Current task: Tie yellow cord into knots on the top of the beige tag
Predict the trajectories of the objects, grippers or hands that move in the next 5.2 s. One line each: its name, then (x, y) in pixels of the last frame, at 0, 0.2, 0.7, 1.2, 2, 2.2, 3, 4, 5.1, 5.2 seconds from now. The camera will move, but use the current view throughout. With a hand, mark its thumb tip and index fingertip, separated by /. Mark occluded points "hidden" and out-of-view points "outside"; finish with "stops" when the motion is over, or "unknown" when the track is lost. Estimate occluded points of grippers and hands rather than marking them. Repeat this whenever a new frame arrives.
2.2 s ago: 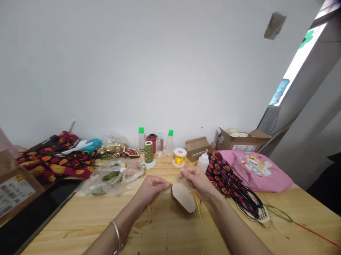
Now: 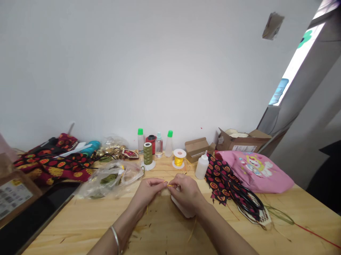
beige tag: (183, 209) (181, 207) (184, 208) (184, 208) (184, 206) (185, 208) (185, 205) (185, 204) (184, 201) (184, 197)
yellow cord: (169, 184) (168, 183) (169, 185) (170, 186) (170, 190) (169, 187) (171, 191) (172, 188) (172, 183) (173, 181)
left hand: (169, 183)/(168, 185) (168, 183)/(167, 183) (171, 188)/(169, 185) (171, 189)/(169, 191) (172, 189)/(170, 195) (172, 188)/(170, 194) (171, 187)/(170, 196) (170, 186)/(170, 195) (172, 186)/(176, 186) (172, 186)/(175, 186)
right hand: (171, 186)/(169, 188) (171, 184)/(171, 193) (172, 188)/(171, 189) (175, 185)/(174, 183) (194, 178)/(187, 189) (170, 189)/(172, 184) (182, 186)/(181, 189) (176, 184)/(173, 186) (175, 178)/(175, 181) (177, 176)/(177, 178)

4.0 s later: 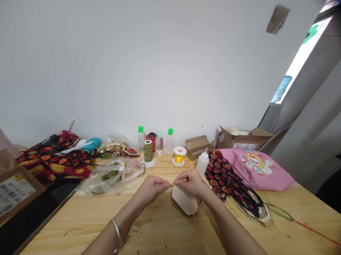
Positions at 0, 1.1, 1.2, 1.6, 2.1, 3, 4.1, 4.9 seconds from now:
beige tag: (185, 200) (184, 197) (184, 193) (181, 193) (182, 193) (185, 202) (181, 199) (182, 203)
yellow cord: (172, 184) (172, 180) (173, 177) (172, 177) (173, 176) (169, 180) (169, 182) (169, 183)
left hand: (171, 183)/(170, 192) (172, 183)/(176, 182) (172, 183)/(175, 183) (165, 174)/(169, 179) (165, 174)/(167, 181) (172, 184)/(172, 176) (169, 181)/(165, 184) (172, 186)/(172, 181)
right hand: (176, 181)/(173, 183) (175, 175)/(175, 177) (177, 173)/(177, 175) (177, 175)/(178, 177) (177, 175)/(179, 178) (171, 180)/(171, 182) stops

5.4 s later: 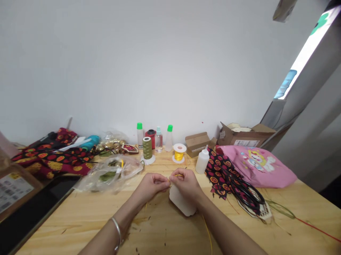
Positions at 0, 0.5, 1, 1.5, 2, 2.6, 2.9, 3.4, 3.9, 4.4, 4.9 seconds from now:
left hand: (171, 184)/(170, 186) (168, 181)/(169, 180) (169, 180)/(169, 183) (169, 180)/(169, 184) (169, 178)/(169, 184) (169, 184)/(168, 185) (169, 184)/(168, 188) (170, 183)/(168, 186) (171, 182)/(169, 186) (170, 181)/(171, 184) (170, 179)/(170, 184)
right hand: (171, 178)/(171, 180) (173, 176)/(173, 178) (173, 176)/(174, 178) (172, 176)/(174, 178) (170, 183)/(170, 188) (170, 186)/(177, 192) (169, 188)/(172, 193) (172, 177)/(171, 184) (173, 175)/(173, 181) stops

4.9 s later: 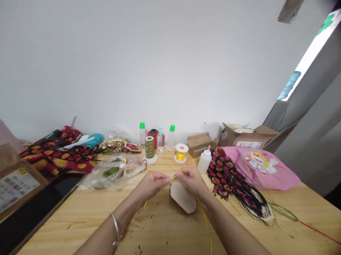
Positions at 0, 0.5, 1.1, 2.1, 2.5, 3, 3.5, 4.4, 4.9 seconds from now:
left hand: (173, 178)/(172, 184) (172, 177)/(169, 183) (170, 177)/(171, 180) (170, 176)/(169, 184) (173, 176)/(173, 185) (170, 178)/(171, 184) (170, 178)/(170, 180) (169, 176)/(168, 172) (169, 179)/(168, 173)
right hand: (176, 174)/(175, 180) (176, 174)/(173, 182) (173, 179)/(166, 175) (171, 180)/(167, 177) (172, 178)/(171, 177) (173, 180)/(173, 180) (173, 180)/(172, 183) (171, 178)/(168, 176) (173, 180)/(171, 181)

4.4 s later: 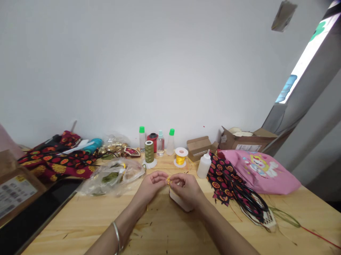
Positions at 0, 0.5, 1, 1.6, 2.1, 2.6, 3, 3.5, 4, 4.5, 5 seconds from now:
left hand: (169, 181)/(168, 177) (169, 184)/(168, 178) (168, 185)/(168, 180) (168, 184)/(168, 180) (170, 184)/(170, 185) (171, 182)/(172, 184) (171, 181)/(175, 183) (171, 180)/(173, 187) (169, 180)/(171, 182) stops
right hand: (171, 183)/(168, 182) (173, 185)/(171, 186) (189, 182)/(192, 189) (173, 186)/(170, 180) (175, 184)/(173, 190) (176, 179)/(173, 185) (178, 176)/(175, 178) (176, 176)/(175, 177) (177, 175)/(176, 178) (175, 179)/(171, 182) (178, 174)/(174, 178)

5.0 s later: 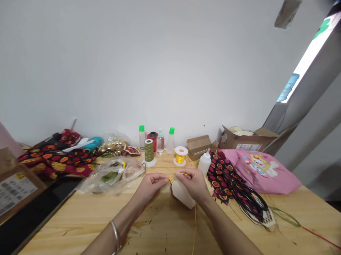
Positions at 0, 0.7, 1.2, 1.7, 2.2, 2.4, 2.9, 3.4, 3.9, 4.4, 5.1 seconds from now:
beige tag: (183, 194) (182, 197) (182, 193) (182, 193) (183, 196) (181, 198) (169, 211) stops
left hand: (170, 180)/(171, 181) (172, 184)/(173, 185) (169, 179)/(170, 181) (169, 179)/(170, 184) (169, 181)/(166, 188) (168, 180)/(165, 187) (168, 180)/(168, 186) stops
right hand: (177, 173)/(174, 177) (176, 175)/(174, 179) (178, 174)/(175, 177) (177, 174)/(176, 178) (173, 178)/(171, 180) (171, 186)/(167, 188) (172, 185)/(174, 191) (169, 186)/(169, 190) (169, 187)/(168, 187) (171, 182)/(168, 182) (176, 174)/(175, 177)

